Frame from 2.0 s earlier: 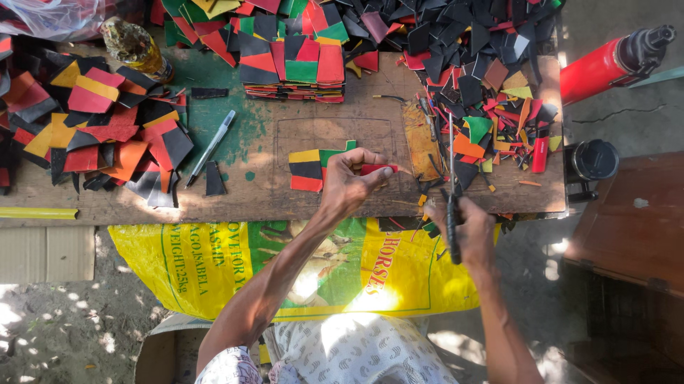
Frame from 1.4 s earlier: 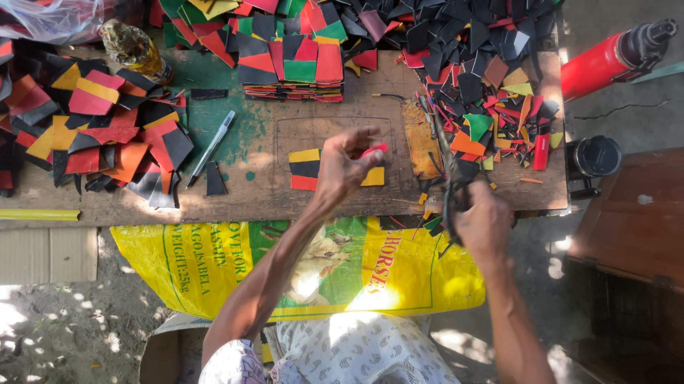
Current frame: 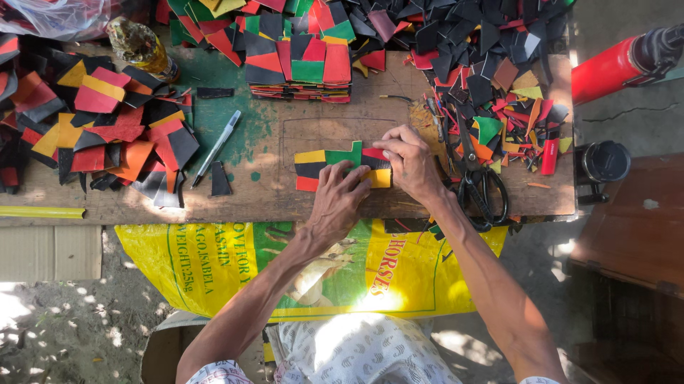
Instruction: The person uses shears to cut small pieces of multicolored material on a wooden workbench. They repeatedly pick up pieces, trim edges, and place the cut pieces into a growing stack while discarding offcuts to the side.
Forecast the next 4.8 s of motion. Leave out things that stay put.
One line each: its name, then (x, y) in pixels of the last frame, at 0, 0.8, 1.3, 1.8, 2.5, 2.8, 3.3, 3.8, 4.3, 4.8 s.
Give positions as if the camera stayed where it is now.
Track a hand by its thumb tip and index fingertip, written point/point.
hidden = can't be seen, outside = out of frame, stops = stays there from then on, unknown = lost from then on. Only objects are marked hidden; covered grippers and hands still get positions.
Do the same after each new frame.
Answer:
worn brown rectangular template: (425, 128) (425, 128) (425, 128) (425, 128) (425, 128) (425, 128) (432, 129) (417, 147) (337, 159) (342, 170)
left hand: (360, 198)/(369, 182) (320, 200)/(321, 166) (320, 197)/(323, 167) (350, 195)/(355, 160) (349, 196)/(353, 162) (289, 183)/(282, 162) (307, 198)/(295, 169) (357, 159)/(347, 119) (307, 155)/(302, 133) (316, 169)/(312, 148)
right hand: (388, 154)/(377, 146) (384, 192)/(383, 154) (377, 193)/(377, 157) (378, 194)/(373, 170) (373, 194)/(371, 167) (429, 162)/(437, 153) (444, 160)/(452, 152) (461, 162)/(452, 150) (412, 174)/(411, 158) (392, 180)/(389, 159)

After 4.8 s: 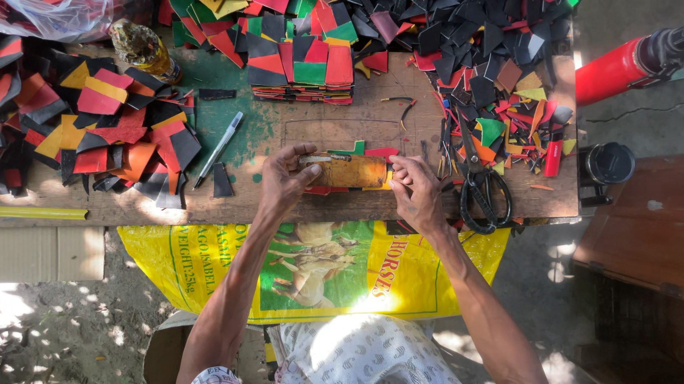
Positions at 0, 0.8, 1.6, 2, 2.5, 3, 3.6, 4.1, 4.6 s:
left hand: (318, 168)/(314, 147) (321, 171)/(314, 151) (289, 167)/(287, 150) (304, 180)/(302, 155) (306, 184)/(301, 159) (301, 181)/(300, 158) (301, 196)/(293, 159) (292, 191)/(283, 159) (297, 188)/(292, 160)
right hand: (394, 180)/(392, 159) (397, 180)/(386, 163) (389, 184)/(380, 169) (389, 183)/(381, 169) (398, 177)/(383, 169) (388, 180)/(382, 169) (378, 187)/(358, 162) (358, 187)/(340, 171) (359, 191)/(333, 175)

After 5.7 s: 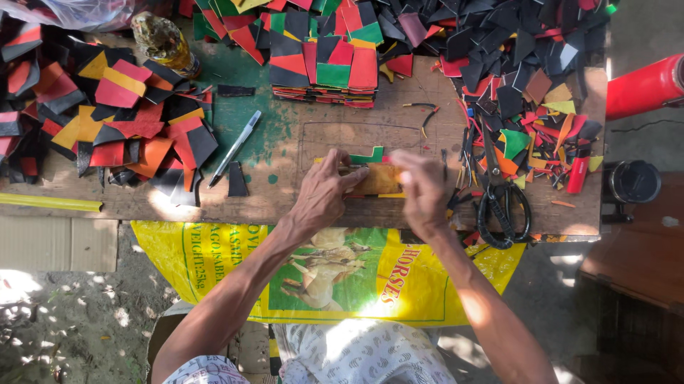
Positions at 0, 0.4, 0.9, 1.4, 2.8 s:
left hand: (341, 189)/(366, 170) (340, 192)/(373, 173) (345, 189)/(379, 176) stops
right hand: (405, 172)/(395, 159) (415, 169)/(399, 150) (413, 179)/(396, 150) (396, 201)/(395, 153) (399, 199)/(387, 153)

